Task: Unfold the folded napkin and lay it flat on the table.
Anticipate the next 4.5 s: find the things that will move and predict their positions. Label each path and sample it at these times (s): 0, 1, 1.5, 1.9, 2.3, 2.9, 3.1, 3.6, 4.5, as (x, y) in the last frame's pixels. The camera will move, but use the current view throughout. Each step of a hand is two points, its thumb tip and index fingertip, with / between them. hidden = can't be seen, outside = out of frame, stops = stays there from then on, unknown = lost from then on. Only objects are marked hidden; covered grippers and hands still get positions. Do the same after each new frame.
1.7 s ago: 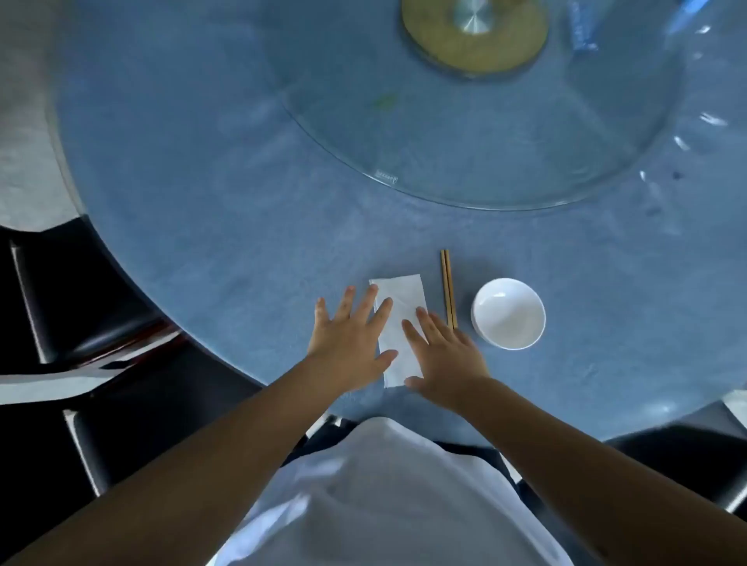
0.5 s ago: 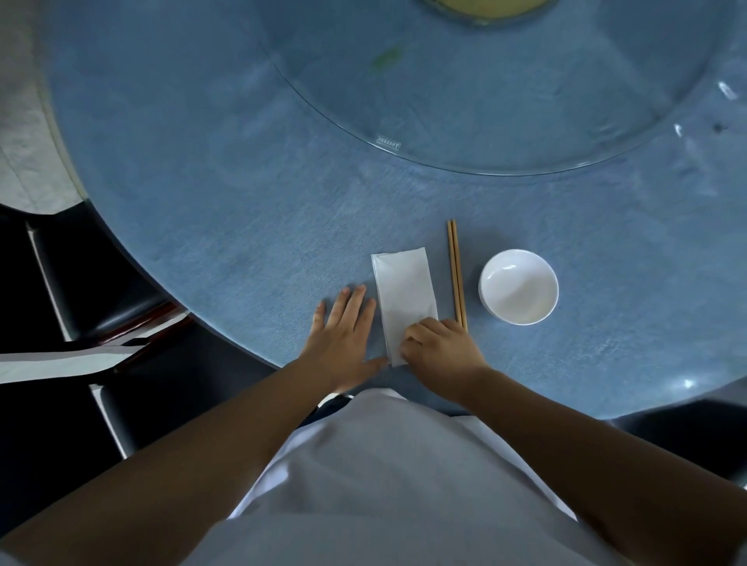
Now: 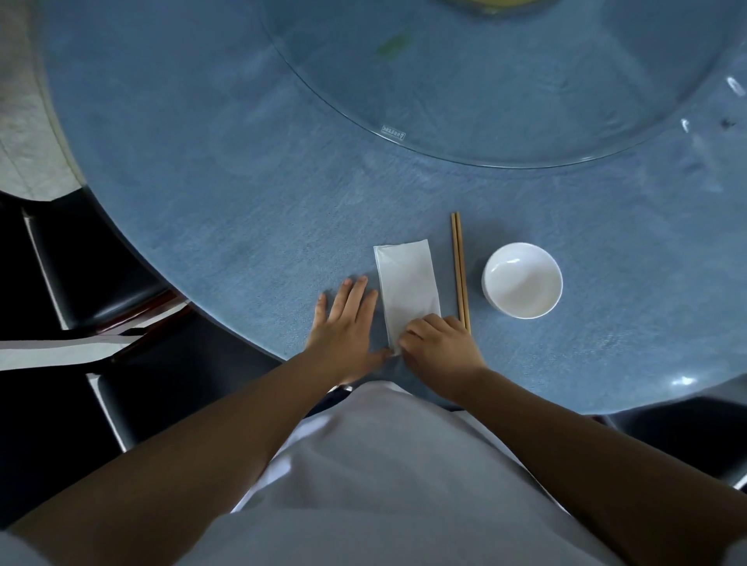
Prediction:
white paper napkin: (409, 295) (431, 313) (386, 279) (355, 280) (369, 282) stops
left hand: (395, 349)/(369, 290) (432, 284)/(437, 264) (379, 259)/(363, 269) (354, 231)/(337, 238) (366, 227)/(371, 220) (365, 299)/(346, 253) (365, 298)/(334, 245) (371, 304)/(348, 244) (325, 341)/(319, 245)
right hand: (411, 354)/(413, 350) (471, 299)/(466, 300) (408, 309)/(404, 282) (407, 292)/(414, 303) (411, 291)/(422, 296) (384, 283)/(387, 242) (382, 282)/(403, 227) (373, 304)/(378, 252) (404, 330)/(398, 241)

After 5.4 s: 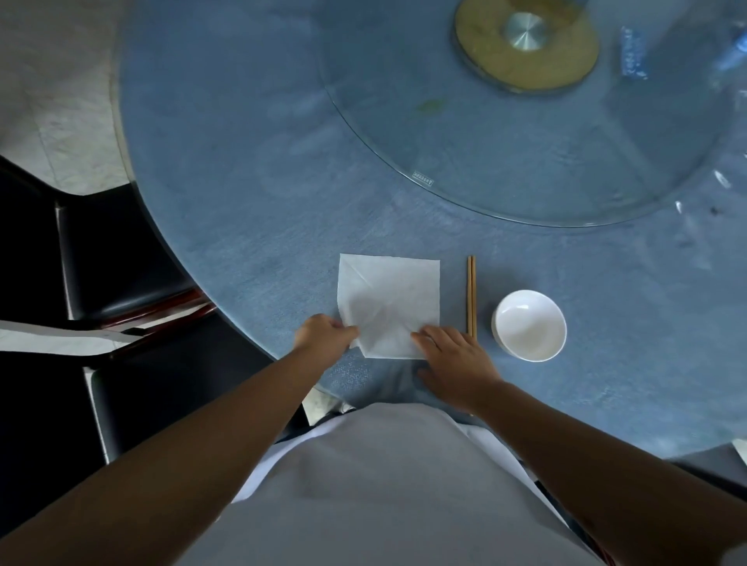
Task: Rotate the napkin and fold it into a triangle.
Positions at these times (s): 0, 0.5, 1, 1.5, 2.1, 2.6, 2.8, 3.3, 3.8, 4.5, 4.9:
white paper napkin: (389, 306) (384, 306) (382, 320) (379, 327) (374, 326) (369, 312) (369, 312) (374, 296) stops
left hand: (355, 329)/(347, 345) (343, 336)/(342, 338) (323, 332)/(324, 335) (329, 317)/(318, 301) (330, 310)/(327, 315) (327, 277)/(331, 276) (329, 288)/(330, 287) (325, 272)/(325, 275) (359, 301)/(352, 262) (353, 331)/(322, 267) (373, 339)/(349, 281)
right hand: (422, 369)/(416, 337) (418, 373)/(416, 342) (405, 391)/(403, 360) (411, 349)/(409, 307) (413, 287)/(412, 294) (403, 276)/(409, 280) (387, 267)/(407, 280) (396, 255)/(402, 263) (377, 294)/(375, 261) (389, 316)/(409, 258) (392, 341)/(410, 277)

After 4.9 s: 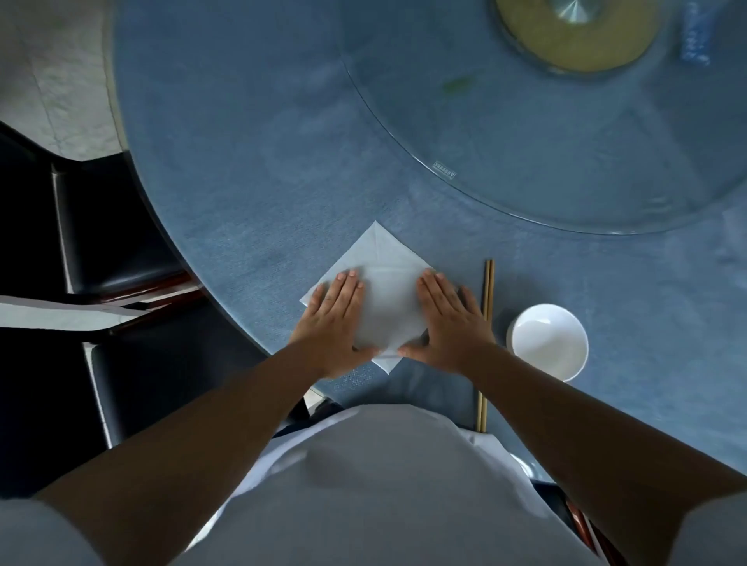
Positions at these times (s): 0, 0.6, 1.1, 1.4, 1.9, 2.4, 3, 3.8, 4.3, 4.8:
white paper napkin: (382, 296) (382, 296) (378, 290) (379, 301) (381, 316) (383, 315) (378, 309) stops
left hand: (378, 345)/(357, 281) (385, 363)/(377, 364) (384, 351)/(384, 352) (384, 383)/(378, 338) (400, 351)/(397, 344) (382, 288)/(385, 296) (368, 260)/(365, 271) (364, 250)/(361, 250) (370, 364)/(358, 314) (349, 373)/(327, 322)
right hand: (398, 349)/(422, 280) (408, 372)/(418, 317) (405, 350)/(403, 326) (404, 346)/(406, 339) (411, 362)/(415, 360) (423, 333)/(427, 325) (436, 301)/(437, 287) (432, 309)/(438, 288) (389, 355)/(390, 310) (409, 329)/(424, 286)

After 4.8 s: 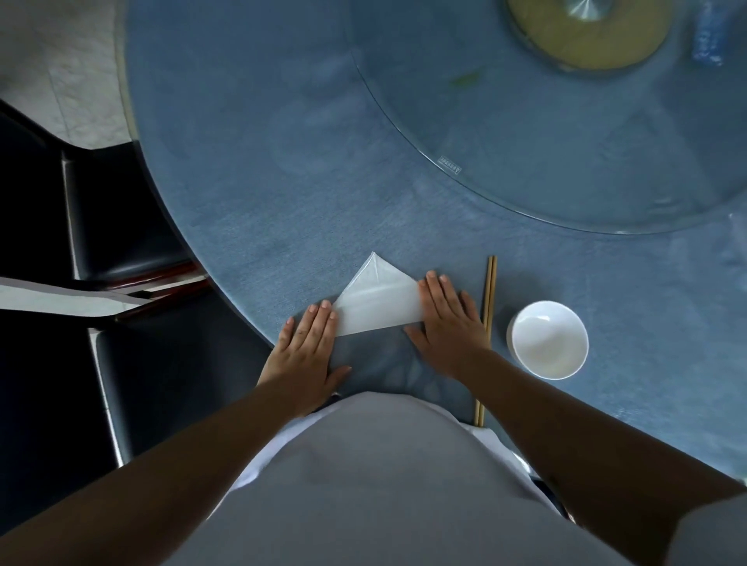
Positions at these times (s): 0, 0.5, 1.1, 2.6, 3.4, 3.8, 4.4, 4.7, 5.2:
white paper napkin: (377, 300) (377, 300) (377, 300) (377, 300) (379, 301) (380, 300) (362, 310) (354, 309) (385, 314)
left hand: (348, 363)/(328, 313) (361, 362)/(343, 311) (330, 376)/(305, 330) (305, 337)/(308, 342) (320, 336)/(319, 342) (332, 326)/(330, 330) (334, 318)/(329, 317) (312, 303)/(309, 293) (351, 246)/(351, 252)
right hand: (409, 322)/(426, 280) (392, 334)/(403, 288) (408, 321)/(431, 276) (408, 355)/(422, 310) (411, 355)/(422, 311) (414, 354)/(423, 314) (406, 310)/(397, 276) (364, 333)/(354, 302) (397, 331)/(396, 336)

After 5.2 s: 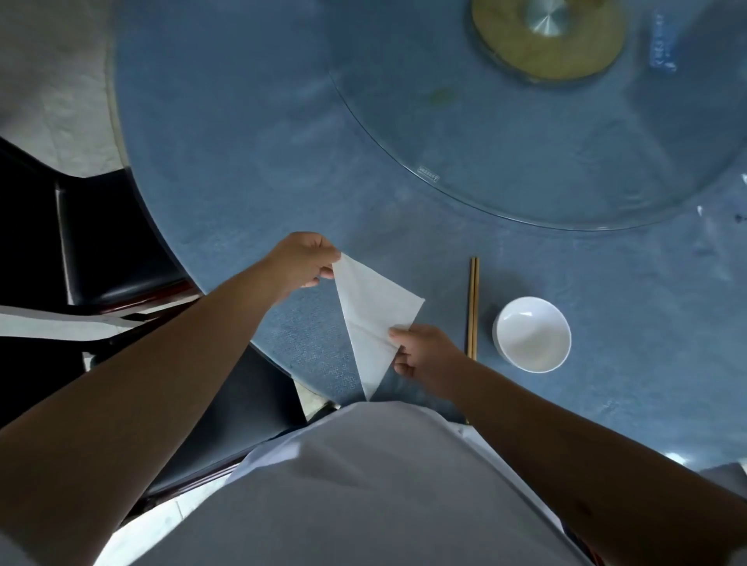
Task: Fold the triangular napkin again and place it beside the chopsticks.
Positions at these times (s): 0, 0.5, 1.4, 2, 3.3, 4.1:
white paper napkin: (373, 317) (369, 311) (366, 303) (365, 303) stops
left hand: (336, 253)/(336, 259) (342, 242)/(342, 246) (351, 390)/(351, 384) (353, 368)/(351, 377) (335, 275)/(332, 286) (336, 265)/(337, 272)
right hand: (386, 333)/(384, 338) (386, 339)/(387, 346) (396, 342)/(388, 343) (399, 354)/(390, 313) (395, 315)/(397, 291) (405, 339)/(400, 308)

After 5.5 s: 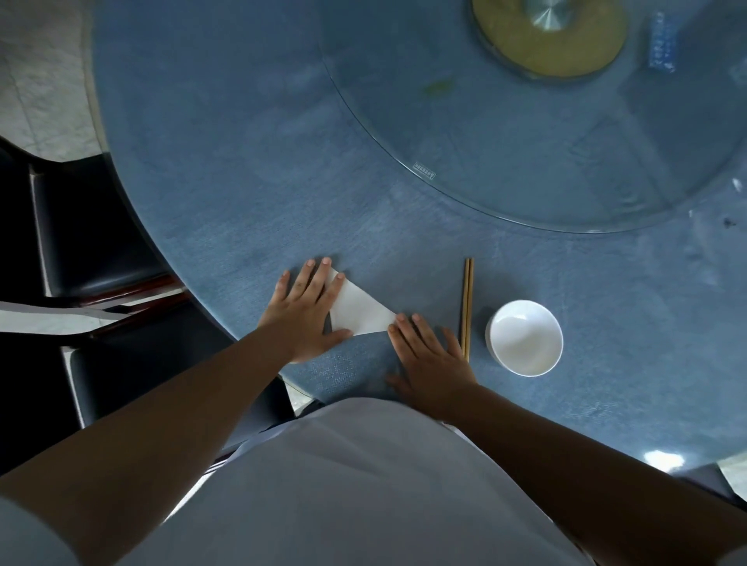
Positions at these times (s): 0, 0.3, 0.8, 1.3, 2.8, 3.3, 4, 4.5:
white paper napkin: (356, 310) (356, 310) (356, 310) (356, 310) (352, 310) (350, 311) (356, 335) (356, 341)
left hand: (350, 330)/(339, 272) (345, 326)/(335, 267) (342, 337)/(332, 268) (328, 277)/(323, 252) (329, 274)/(329, 263) (310, 314)/(315, 321) (326, 330)/(345, 339) (348, 315)/(361, 319)
right hand: (388, 374)/(396, 327) (391, 376)/(400, 327) (395, 374)/(401, 328) (391, 320)/(399, 306) (391, 319)/(397, 318) (383, 332)/(392, 333) (379, 337)/(377, 341) (386, 349)/(385, 356)

